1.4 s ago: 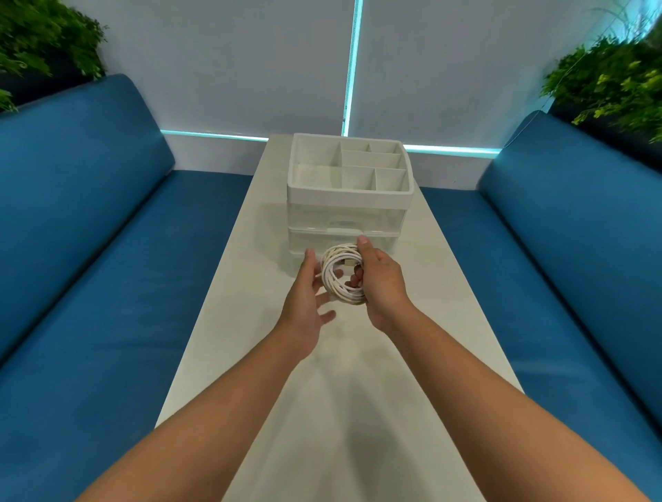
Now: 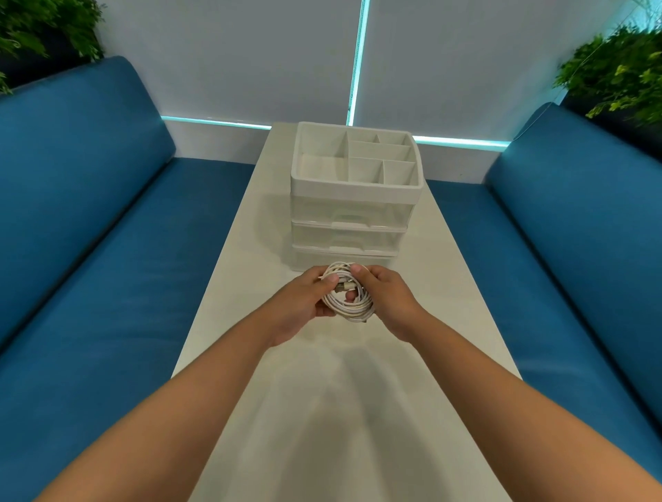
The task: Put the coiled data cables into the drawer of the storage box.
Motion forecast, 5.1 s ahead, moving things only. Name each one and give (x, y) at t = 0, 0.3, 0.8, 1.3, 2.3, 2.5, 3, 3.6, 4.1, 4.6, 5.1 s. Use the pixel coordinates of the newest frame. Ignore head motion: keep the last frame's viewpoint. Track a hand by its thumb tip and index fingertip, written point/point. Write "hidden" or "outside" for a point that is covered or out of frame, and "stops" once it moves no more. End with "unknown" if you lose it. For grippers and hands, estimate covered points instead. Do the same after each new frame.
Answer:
coiled white data cable: (348, 292) (346, 297) (342, 284) (345, 285) (323, 285) (310, 275) (284, 261) (275, 255) (283, 254) (337, 227) (349, 251)
clear plastic drawer: (346, 238) (346, 238) (346, 238) (346, 238) (346, 238) (346, 238) (346, 238) (350, 252) (350, 262) stops
left hand: (335, 274)/(344, 272) (330, 261)/(345, 279) (317, 258)/(331, 269) (318, 258)/(347, 274) (309, 268)/(319, 270) (293, 260)/(303, 260) (264, 247)/(276, 249) (251, 242)/(265, 244) (258, 239)/(274, 243) (326, 206)/(329, 215) (334, 245)/(346, 252)
right hand: (353, 265)/(343, 278) (339, 271)/(334, 282) (360, 255)/(333, 275) (364, 261)/(339, 275) (333, 268)/(322, 267) (344, 257)/(336, 257) (349, 240)/(346, 240) (351, 267)/(349, 264) (349, 289)/(347, 285) (356, 220)/(359, 221) (368, 252)/(361, 254)

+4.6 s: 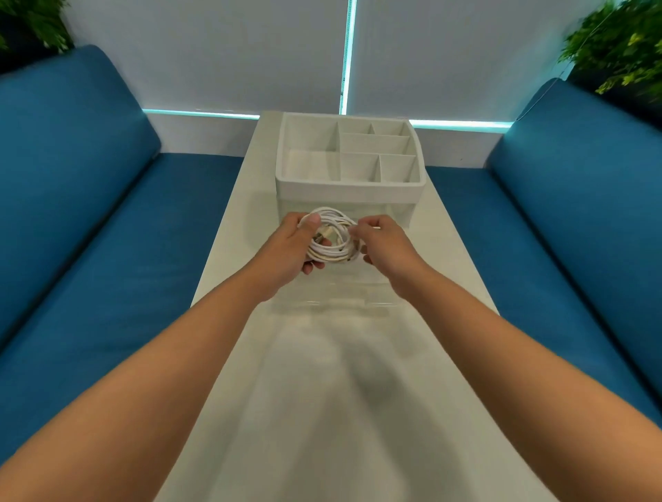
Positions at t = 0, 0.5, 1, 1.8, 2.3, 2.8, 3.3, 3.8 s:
coiled white data cable: (329, 235) (345, 258) (347, 259) (346, 258) (348, 246) (348, 246) hidden hidden
clear plastic drawer: (341, 271) (341, 271) (341, 271) (341, 271) (341, 271) (341, 255) (343, 246) (343, 246)
left hand: (316, 212)/(320, 220) (328, 251)/(342, 259) (336, 251)/(330, 244) (330, 253)/(321, 260) (348, 183)/(342, 157) (346, 181)/(349, 175) stops
right hand: (351, 225)/(355, 225) (365, 257)/(358, 258) (362, 255)/(365, 242) (363, 253)/(369, 241) (363, 299)/(419, 253) (359, 271)/(395, 241) (358, 241)/(398, 225) (362, 245)/(397, 224)

